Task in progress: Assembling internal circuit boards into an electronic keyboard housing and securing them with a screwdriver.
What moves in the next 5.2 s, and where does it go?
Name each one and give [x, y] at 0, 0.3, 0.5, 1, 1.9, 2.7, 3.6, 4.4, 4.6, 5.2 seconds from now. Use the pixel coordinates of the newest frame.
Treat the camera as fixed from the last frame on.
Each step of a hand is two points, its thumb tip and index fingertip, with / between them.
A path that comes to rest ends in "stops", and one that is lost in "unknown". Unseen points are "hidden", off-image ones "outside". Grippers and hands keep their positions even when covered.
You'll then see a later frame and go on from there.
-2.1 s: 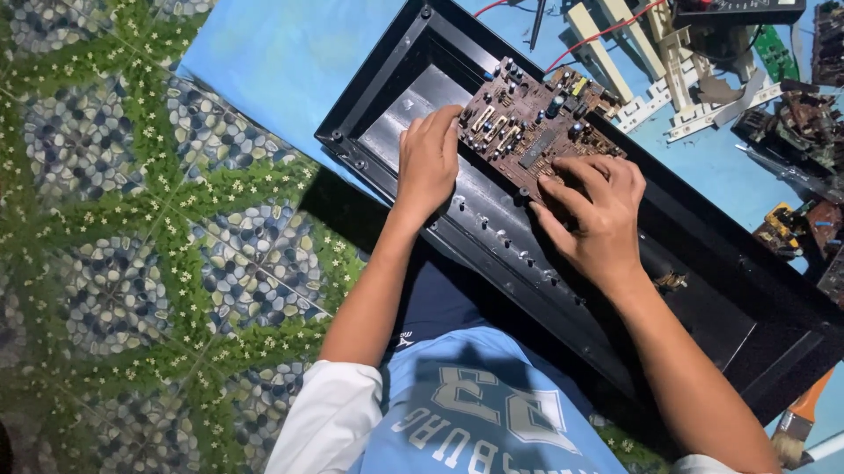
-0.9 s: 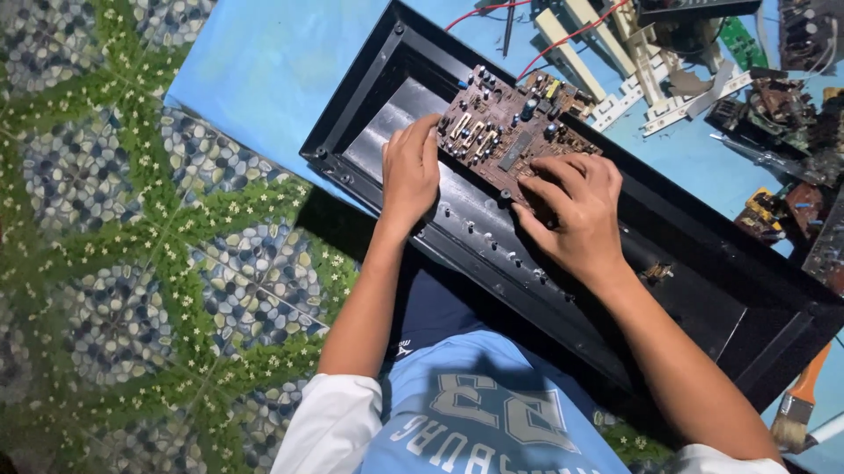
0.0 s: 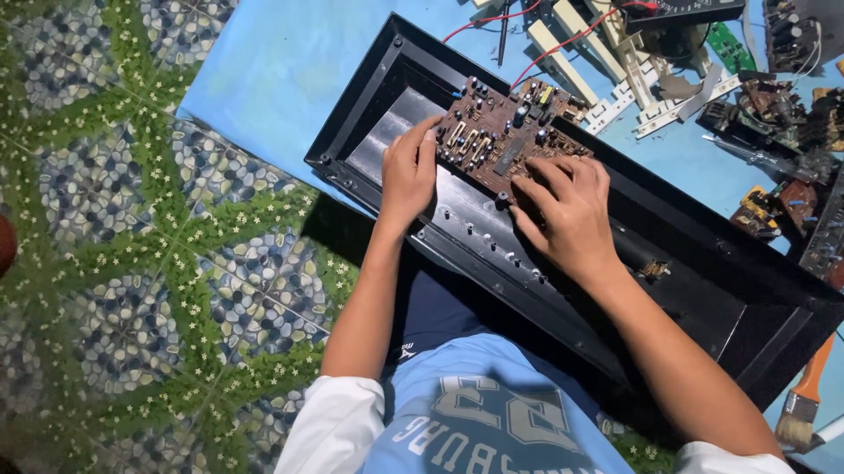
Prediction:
large brown circuit board: [508, 144] [506, 145] [506, 145] [506, 143] [508, 143] [477, 159] stops
left hand: [430, 134]/[443, 119] [423, 131]/[435, 113] [419, 128]/[435, 111] [424, 128]/[437, 127] [426, 131]/[438, 120] [271, 190]/[283, 173] [386, 275]/[350, 257] [384, 267]/[356, 247] [380, 272]/[356, 254] [380, 276]/[367, 261]
right hand: [515, 201]/[514, 176] [513, 202]/[514, 182] [511, 200]/[514, 181] [508, 202]/[517, 184] [513, 198]/[519, 181] [569, 45]/[572, 3] outside [700, 193]/[716, 153] [735, 234]/[755, 200] [782, 361]/[810, 339]

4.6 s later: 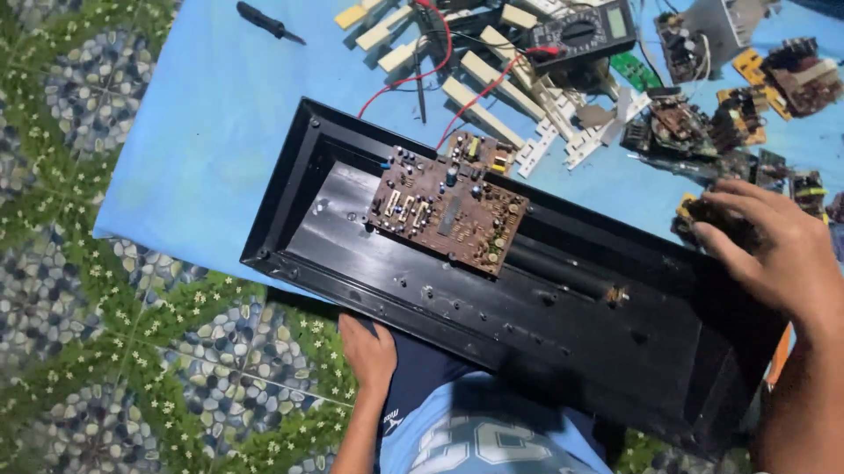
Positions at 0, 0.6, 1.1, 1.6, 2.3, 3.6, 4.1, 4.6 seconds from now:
chunky green-backed circuit board: [670, 128] [670, 128] [670, 128] [670, 128] [670, 128] [776, 127] [802, 151] outside
left hand: [378, 326]/[349, 312] [379, 328]/[362, 316] [374, 313]/[359, 306] [377, 314]/[359, 305] [388, 317]/[367, 310] [391, 316]/[372, 312] stops
right hand: [708, 230]/[718, 196] [780, 342]/[800, 318] [814, 365]/outside [826, 342]/outside [758, 212]/[807, 157] [790, 168]/[831, 142] outside outside

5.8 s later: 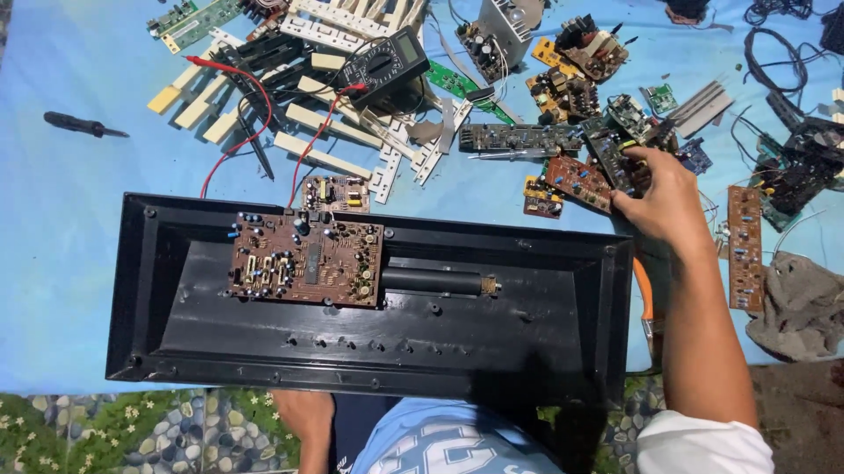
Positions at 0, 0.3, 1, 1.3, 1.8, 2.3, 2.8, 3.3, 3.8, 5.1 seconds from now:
narrow dark green circuit board: [615, 161] [599, 165] [623, 169] [470, 272] [322, 322] [314, 321] [299, 324] [295, 314] [317, 310] [317, 310]
small brown circuit board: [587, 186] [587, 186] [587, 186] [587, 186] [587, 186] [587, 186] [587, 186] [587, 186] [587, 186] [606, 169]
left hand: [328, 365]/[309, 362] [328, 364]/[309, 362] [329, 362]/[311, 362] [318, 363]/[299, 367] [314, 365]/[294, 361] [314, 363]/[293, 362] [315, 372]/[289, 365] [310, 372]/[287, 367] [327, 359]/[304, 363] [340, 366]/[317, 359]
right hand: [620, 196]/[631, 152] [624, 187]/[636, 151] [628, 182]/[645, 146] [501, 287]/[493, 241] [349, 334]/[335, 303] [354, 330]/[341, 317] [344, 354]/[324, 327] [340, 355]/[317, 322] [411, 324]/[390, 285] [650, 201]/[650, 181]

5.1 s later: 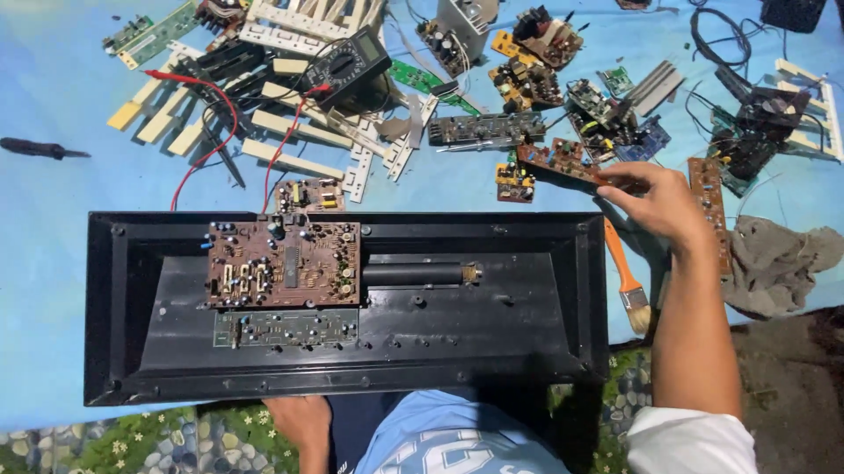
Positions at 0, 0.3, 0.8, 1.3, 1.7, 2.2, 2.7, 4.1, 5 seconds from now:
narrow dark green board with knobs: [485, 129] [485, 129] [490, 131] [498, 125] [523, 128] [480, 260] [458, 309] [429, 322] [426, 325]
left hand: [318, 380]/[294, 375] [314, 378]/[287, 375] [304, 377]/[273, 381] [301, 387]/[270, 395] [299, 388]/[272, 391] [299, 395]/[272, 401] [301, 392]/[273, 399] [303, 391]/[276, 394] [303, 387]/[276, 387]
right hand: [606, 192]/[605, 174] [617, 184]/[617, 171] [524, 144]/[519, 113] [537, 147]/[534, 105] [560, 145]/[562, 109] [522, 284]/[508, 243] [492, 321]/[483, 290] [464, 347]/[451, 304] [473, 351]/[458, 303]

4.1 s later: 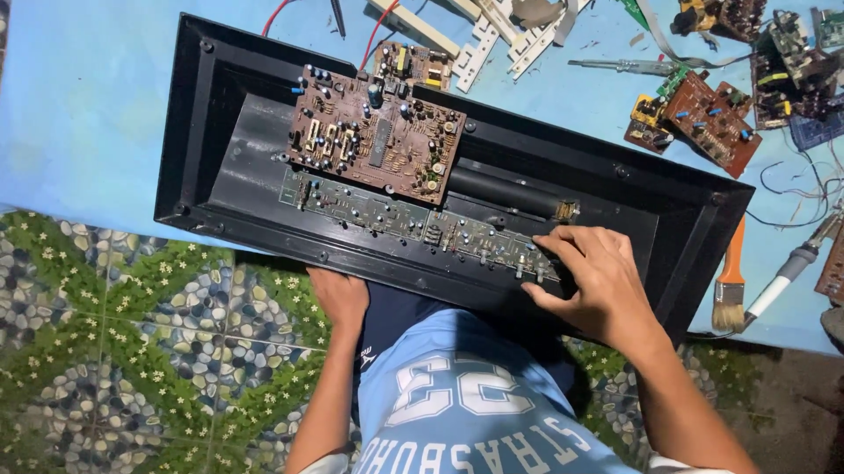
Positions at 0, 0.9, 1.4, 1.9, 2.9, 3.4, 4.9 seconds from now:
left hand: [343, 270]/[317, 264] [345, 266]/[319, 258] [344, 265]/[317, 255] [344, 264]/[316, 254] [344, 262]/[316, 250] [345, 267]/[322, 257] [362, 270]/[345, 246]
right hand: [532, 286]/[538, 238] [543, 293]/[548, 240] [452, 230]/[448, 167] [446, 181]/[440, 157] [436, 199]/[422, 149] [423, 211]/[413, 158] [561, 170]/[588, 102]

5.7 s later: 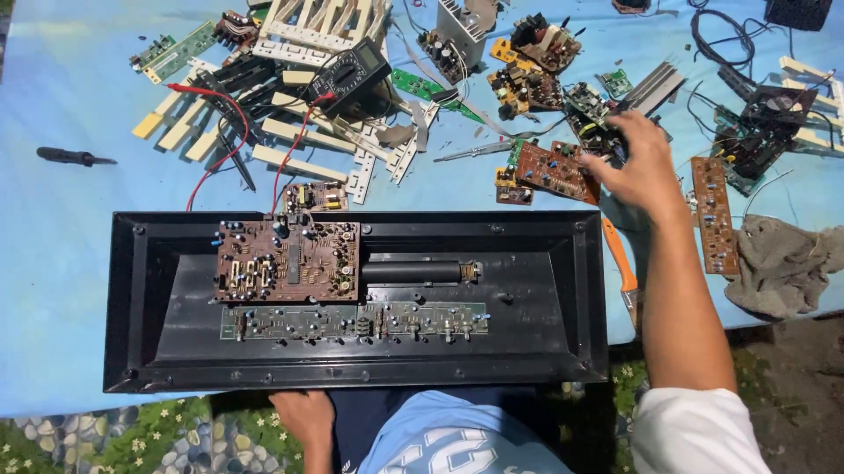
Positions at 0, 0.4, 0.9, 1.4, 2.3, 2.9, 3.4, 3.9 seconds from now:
small brown circuit board: [559, 172] [558, 171] [582, 151] [571, 169] [416, 263] [426, 259] [592, 155] [597, 197]
left hand: [329, 373]/[308, 354] [326, 374]/[303, 356] [324, 376]/[299, 360] [324, 376]/[298, 362] [316, 375]/[286, 373] [313, 379]/[286, 375] [316, 377]/[290, 374] [317, 372]/[292, 373]
right hand: [584, 161]/[609, 122] [561, 200]/[568, 156] [573, 182]/[597, 133] [567, 205]/[581, 151] [434, 286]/[414, 239] [445, 280]/[435, 243] [600, 177]/[622, 158] [528, 147]/[533, 110]

